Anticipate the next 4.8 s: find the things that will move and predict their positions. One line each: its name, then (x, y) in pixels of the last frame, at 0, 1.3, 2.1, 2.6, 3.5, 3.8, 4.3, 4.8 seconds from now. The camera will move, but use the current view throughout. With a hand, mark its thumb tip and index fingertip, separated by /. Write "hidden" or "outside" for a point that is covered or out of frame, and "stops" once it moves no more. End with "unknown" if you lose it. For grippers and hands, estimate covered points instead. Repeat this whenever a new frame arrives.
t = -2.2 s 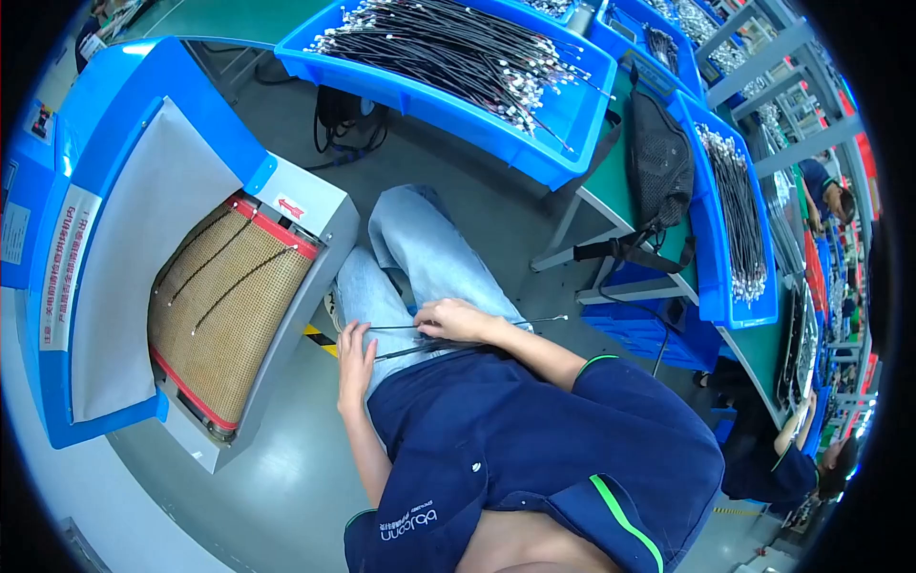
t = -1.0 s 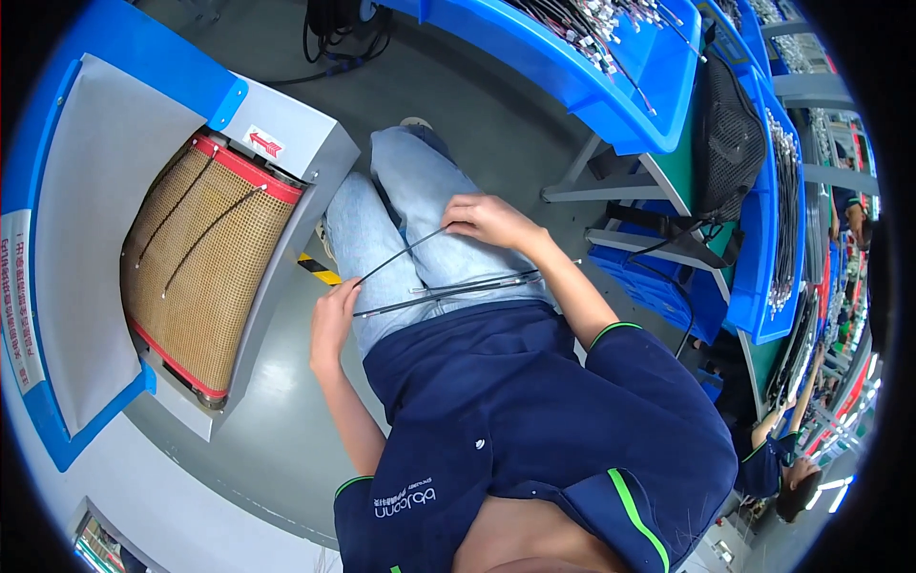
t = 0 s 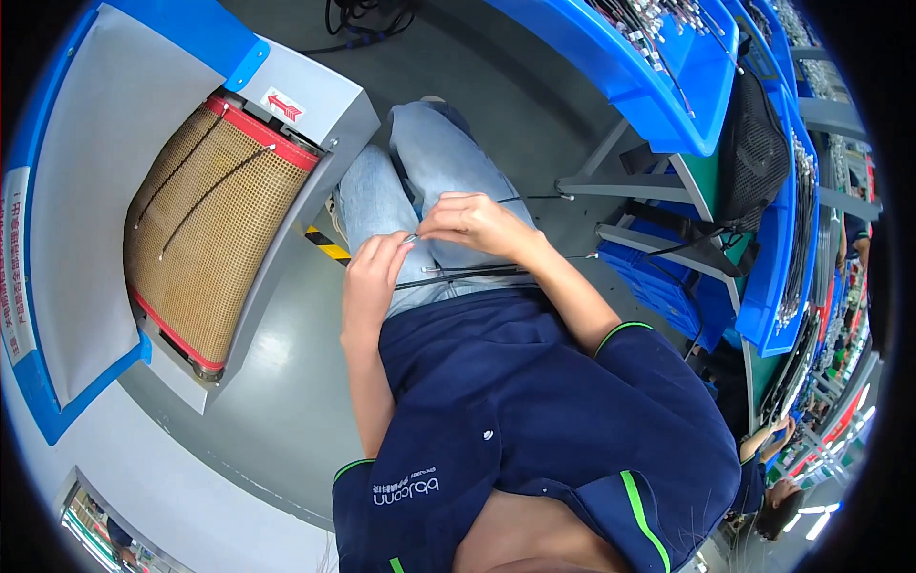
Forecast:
black cable with white connectors: (465, 213) (460, 221) (422, 211) (406, 218) (398, 226) (393, 237) (275, 208) (219, 198)
left hand: (408, 244)/(402, 234) (408, 248)/(406, 240) (343, 263)/(339, 260) (315, 273)/(311, 270) (306, 287)/(302, 281) (296, 291)/(291, 286) (167, 297)/(162, 294) (139, 283)/(133, 279)
right hand: (429, 240)/(423, 231) (430, 240)/(427, 230) (488, 200)/(486, 189) (491, 196)/(489, 187) (482, 207)/(484, 201) (476, 218)/(478, 212) (294, 210)/(291, 200) (214, 201)/(205, 186)

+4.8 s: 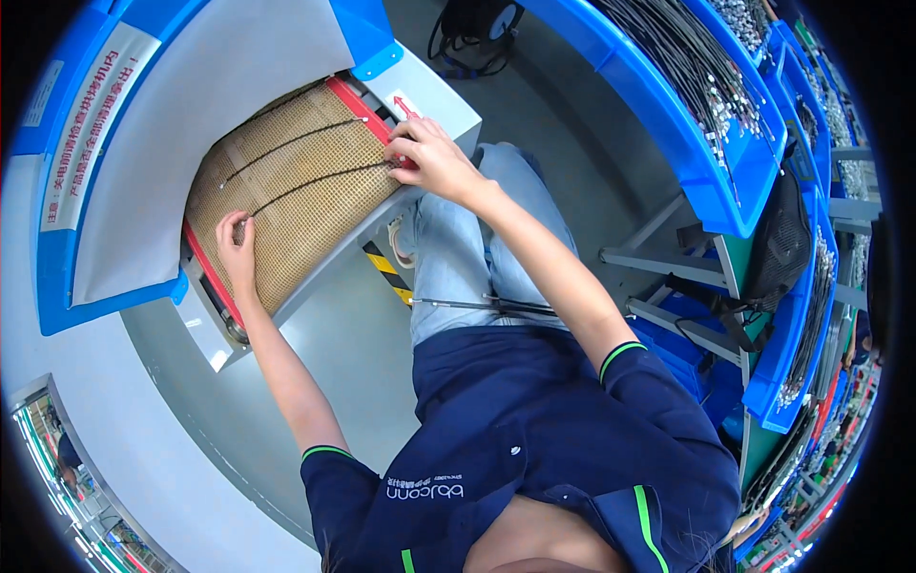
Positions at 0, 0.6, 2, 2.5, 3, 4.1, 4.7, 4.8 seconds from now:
black cable with white connectors: (315, 180) (379, 173) stops
black cable with white connectors: (532, 305) (542, 309) (555, 296) (553, 302) (557, 316) (539, 309) (532, 300) (529, 301)
left hand: (250, 218)/(243, 212) (457, 267)/(462, 259) (637, 346)/(631, 346) (635, 363)/(629, 364) (641, 368)/(637, 369) (622, 345)/(624, 340) (610, 318)/(611, 314) (609, 316)/(610, 311)
right hand: (395, 170)/(392, 155) (551, 296)/(550, 285) (671, 355)/(668, 346) (657, 372)/(655, 365) (659, 380)/(657, 372) (641, 348)/(640, 340) (635, 324)/(633, 316) (632, 322)/(629, 314)

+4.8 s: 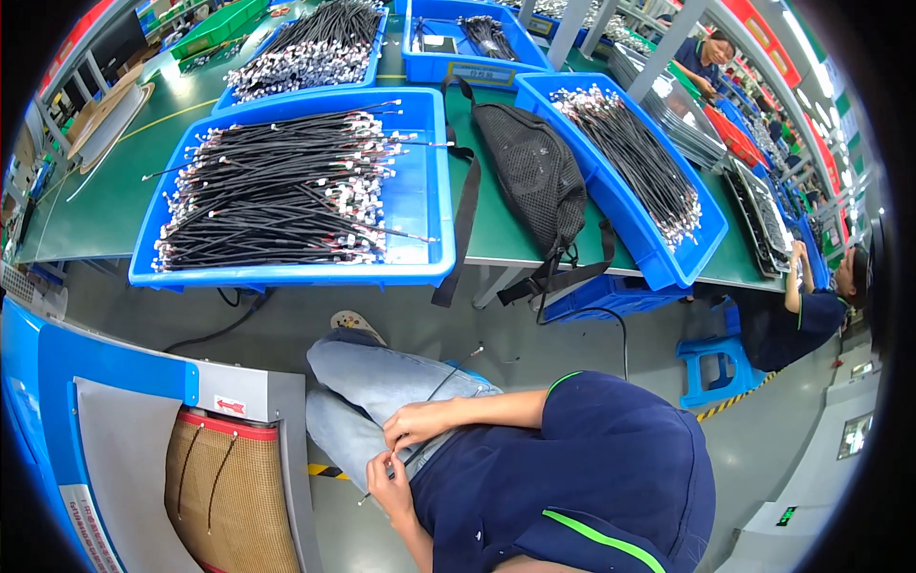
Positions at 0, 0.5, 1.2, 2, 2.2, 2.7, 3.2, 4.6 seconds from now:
black cable with white connectors: (409, 430) (396, 435) (364, 425) (342, 432) (341, 431) (346, 435) (347, 441) (259, 468)
left hand: (393, 455)/(389, 453) (383, 463)/(379, 462) (355, 457)/(350, 457) (329, 478)/(324, 478) (326, 482)/(322, 481) (327, 486)/(324, 486) (325, 489)/(321, 489) (249, 551)/(240, 552)
right hand: (402, 451)/(397, 446) (391, 454)/(387, 448) (367, 438)/(360, 436) (370, 394)/(368, 390) (371, 390)/(367, 385) (373, 392)/(372, 388) (381, 402)/(380, 399) (335, 455)/(332, 445)

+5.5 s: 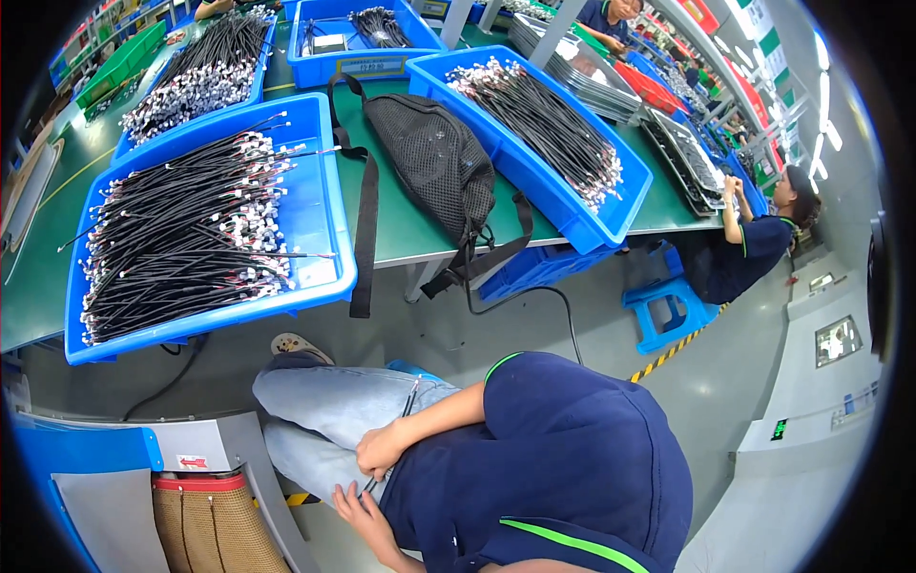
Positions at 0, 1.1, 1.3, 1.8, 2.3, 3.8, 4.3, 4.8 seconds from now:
black cable with white connectors: (389, 447) (519, 237) (521, 232) (384, 430) (364, 426) (346, 445) (329, 449) (324, 455)
left hand: (363, 495)/(350, 485) (374, 490)/(367, 489) (382, 479)/(370, 473) (337, 490)/(321, 479) (345, 473)/(349, 474) (319, 474)/(312, 472) (305, 487)/(298, 486) (304, 490)/(296, 489)
right hand: (381, 481)/(379, 470) (489, 197)/(489, 207) (495, 190)/(496, 196) (368, 463)/(373, 453) (349, 470)/(345, 466) (322, 467)/(316, 467) (305, 473)/(300, 471) (303, 477)/(298, 475)

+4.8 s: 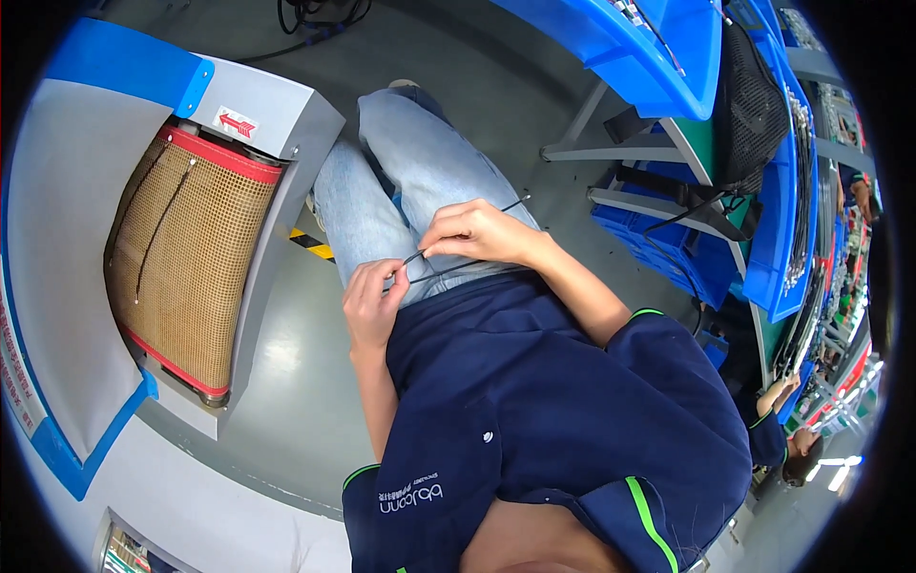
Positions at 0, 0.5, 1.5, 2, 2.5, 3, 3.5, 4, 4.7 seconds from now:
black cable with white connectors: (441, 241) (425, 233) (395, 223) (377, 237) (151, 324) (96, 308) (174, 265) stops
black cable with white connectors: (455, 268) (455, 268) (455, 268) (455, 268) (455, 268) (455, 268) (450, 269) (447, 247) (438, 242)
left hand: (397, 268)/(395, 260) (386, 262)/(384, 256) (314, 294)/(309, 291) (300, 300)/(296, 298) (189, 325)/(183, 322) (129, 324)/(125, 322) (326, 304)/(320, 290) (362, 308)/(362, 301) (374, 284)/(378, 278)
right hand: (430, 255)/(424, 247) (425, 244)/(416, 236) (486, 184)/(478, 176) (477, 199)/(473, 194) (320, 216)/(324, 207) (182, 227)/(175, 219) (446, 284)/(442, 270) (502, 255)/(492, 246) (458, 242)/(454, 235)

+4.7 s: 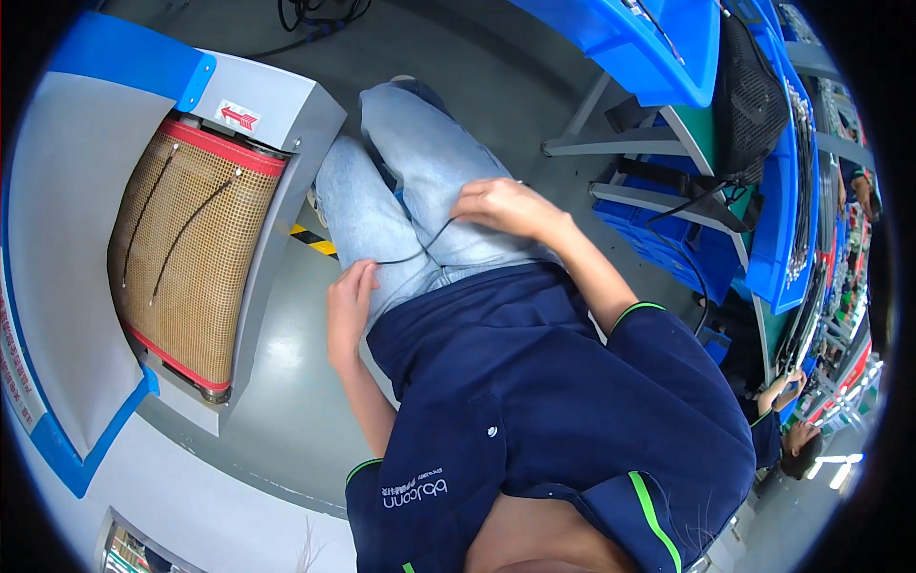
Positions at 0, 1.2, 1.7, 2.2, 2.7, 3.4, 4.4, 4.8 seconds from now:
black cable with white connectors: (439, 233) (453, 217) (449, 220) (451, 212) (449, 219) (454, 215) (405, 212) (393, 224)
left hand: (376, 269)/(379, 263) (402, 254)/(398, 249) (398, 252)/(389, 246) (389, 253)/(387, 248) (394, 252)/(390, 245) (392, 250)/(390, 243) (321, 273)/(317, 271) (308, 285)/(303, 283)
right hand: (461, 225)/(456, 218) (415, 248)/(403, 239) (411, 246)/(406, 237) (417, 243)/(411, 232) (414, 246)/(408, 236) (418, 240)/(413, 232) (489, 179)/(486, 170) (482, 183)/(477, 175)

